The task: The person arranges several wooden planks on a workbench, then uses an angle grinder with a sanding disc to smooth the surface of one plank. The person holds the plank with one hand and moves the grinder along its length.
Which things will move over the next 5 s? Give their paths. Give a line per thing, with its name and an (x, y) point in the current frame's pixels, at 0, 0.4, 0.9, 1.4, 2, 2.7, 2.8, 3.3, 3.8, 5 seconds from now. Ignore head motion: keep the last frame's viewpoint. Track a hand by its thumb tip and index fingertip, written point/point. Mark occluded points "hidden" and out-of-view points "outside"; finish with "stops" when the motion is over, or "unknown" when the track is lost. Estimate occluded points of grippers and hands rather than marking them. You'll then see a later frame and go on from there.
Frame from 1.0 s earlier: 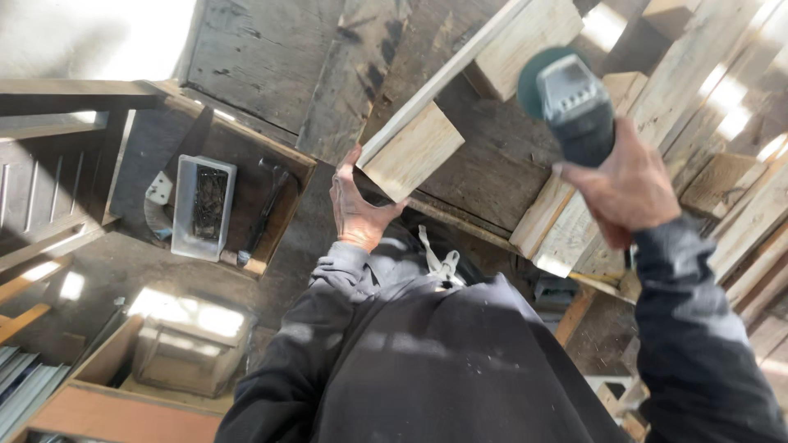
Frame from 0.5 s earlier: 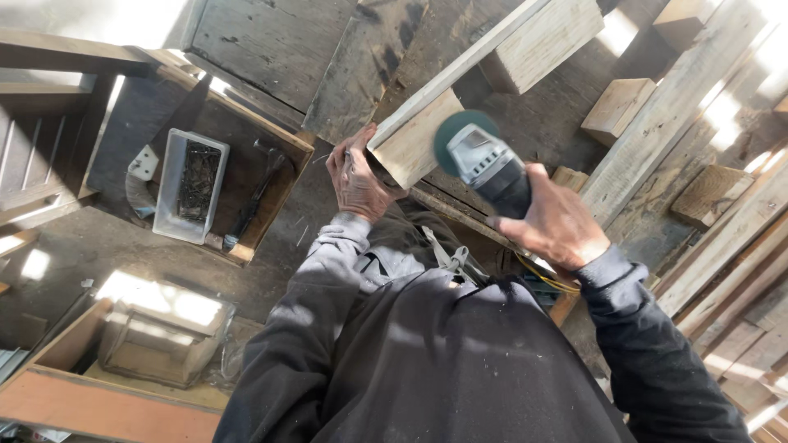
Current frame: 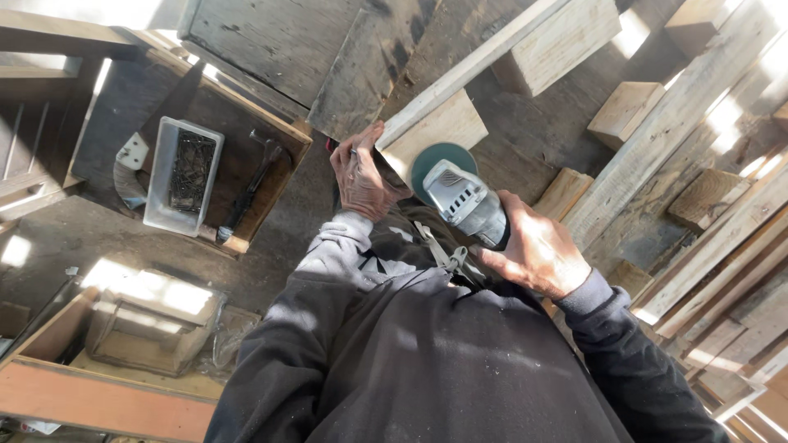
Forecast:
angle grinder with green sanding disc: (479, 214) (476, 208) (479, 175) (465, 171) (483, 146) (489, 215) (499, 203) (471, 201) (510, 179) (484, 216)
pale wooden plank with three attached blocks: (542, 39) (545, 34) (555, 15) (553, 9) (549, 17) (537, 38) (536, 43) (535, 46) (536, 43) (523, 53)
left hand: (413, 189)/(377, 128) (417, 186)/(380, 127) (423, 172)/(383, 120) (422, 166)/(380, 116) (415, 175)/(377, 120) (419, 181)/(375, 130) (419, 181)/(375, 131) (419, 180)/(375, 134) (419, 184)/(373, 132) (414, 188)/(373, 137)
right hand: (496, 235)/(501, 195) (484, 246)/(500, 186) (478, 219)/(502, 152) (476, 214)/(492, 153) (487, 201)/(509, 144) (488, 255)/(513, 197) (498, 245)/(522, 192) (480, 238)/(498, 181) (500, 228)/(527, 180) (489, 255)/(508, 200)

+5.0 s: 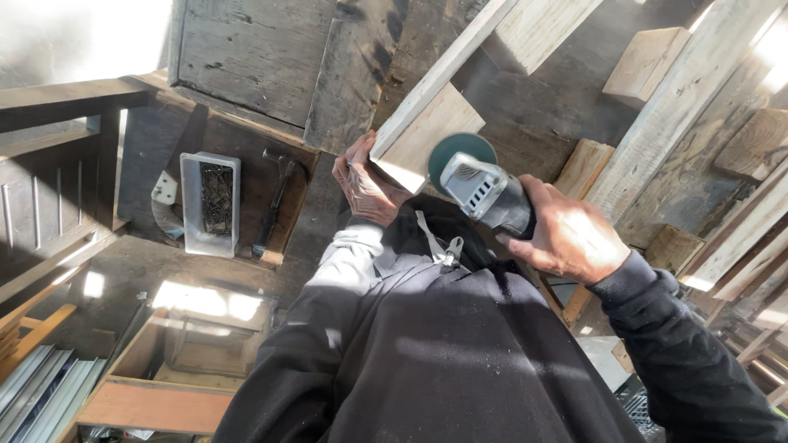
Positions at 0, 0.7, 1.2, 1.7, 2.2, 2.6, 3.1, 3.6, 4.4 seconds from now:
angle grinder with green sanding disc: (497, 203) (506, 180) (522, 201) (555, 229) (618, 195) (627, 175) (620, 169) (618, 168) (622, 212)
pale wooden plank with three attached blocks: (520, 15) (534, 9) (536, 10) (522, 17) outside outside outside outside outside
left hand: (423, 181)/(371, 138) (419, 181)/(370, 142) (364, 135)/(360, 108) (443, 88)/(455, 30) (483, 54)/(501, 33) (489, 35)/(512, 17) outside outside outside
right hand: (508, 244)/(521, 182) (514, 223)/(535, 170) (504, 237)/(536, 205) (528, 248)/(537, 230) (592, 219)/(606, 193) (599, 203)/(614, 175) (595, 196)/(605, 172) (594, 195)/(604, 169) (598, 226)/(603, 206)

